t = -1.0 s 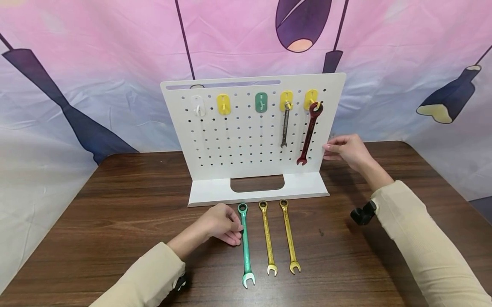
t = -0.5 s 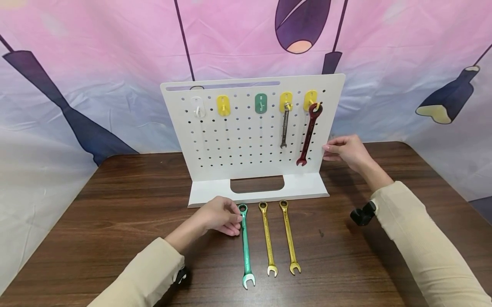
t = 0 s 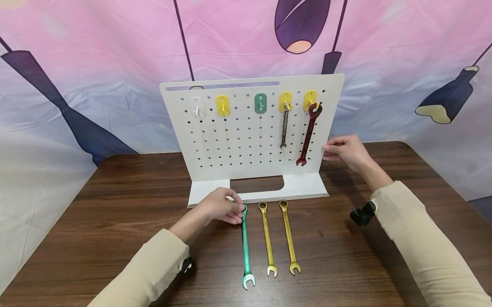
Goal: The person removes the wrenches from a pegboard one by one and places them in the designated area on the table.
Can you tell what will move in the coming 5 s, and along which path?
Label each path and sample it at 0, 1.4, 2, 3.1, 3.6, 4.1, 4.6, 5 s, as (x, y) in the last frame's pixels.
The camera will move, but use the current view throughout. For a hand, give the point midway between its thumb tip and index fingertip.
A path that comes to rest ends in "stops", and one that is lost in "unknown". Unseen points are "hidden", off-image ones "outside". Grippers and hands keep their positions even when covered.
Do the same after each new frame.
small silver wrench: (285, 126) (285, 126) (285, 126) (291, 135) (291, 137) (294, 137) (296, 136) (297, 135)
left hand: (237, 208) (255, 159) (270, 137) (284, 133) (285, 135) (288, 134) (290, 133) (292, 131)

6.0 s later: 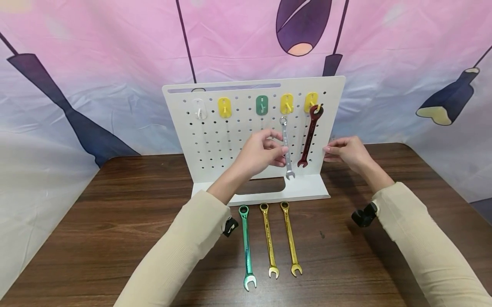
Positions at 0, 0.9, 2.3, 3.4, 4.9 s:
small silver wrench: (287, 148) (260, 181) (229, 223) (226, 235) (226, 235)
left hand: (281, 145) (252, 179) (221, 222) (216, 230) (226, 204)

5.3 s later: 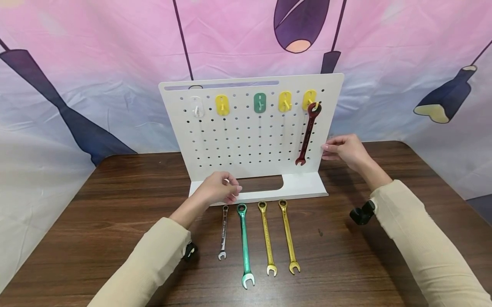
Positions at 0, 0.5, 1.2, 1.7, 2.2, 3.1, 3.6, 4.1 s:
large red wrench: (308, 133) (308, 133) (308, 133) (308, 133) (308, 133) (309, 139) (311, 143) (315, 145)
left hand: (233, 189) (246, 176) (266, 162) (281, 155) (293, 145) (306, 137) (306, 140) (310, 140)

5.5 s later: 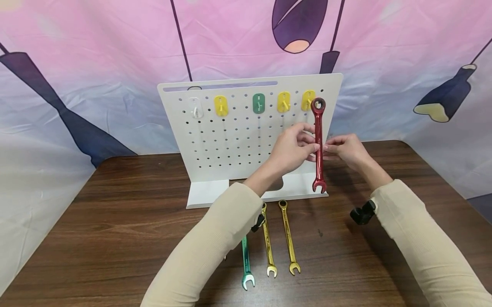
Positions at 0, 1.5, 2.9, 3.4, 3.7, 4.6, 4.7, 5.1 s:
large red wrench: (319, 145) (271, 173) (227, 196) (213, 205) (206, 213) (198, 241) (198, 243) (196, 250)
left hand: (314, 139) (265, 167) (220, 188) (206, 196) (199, 204) (191, 231) (192, 234) (191, 241)

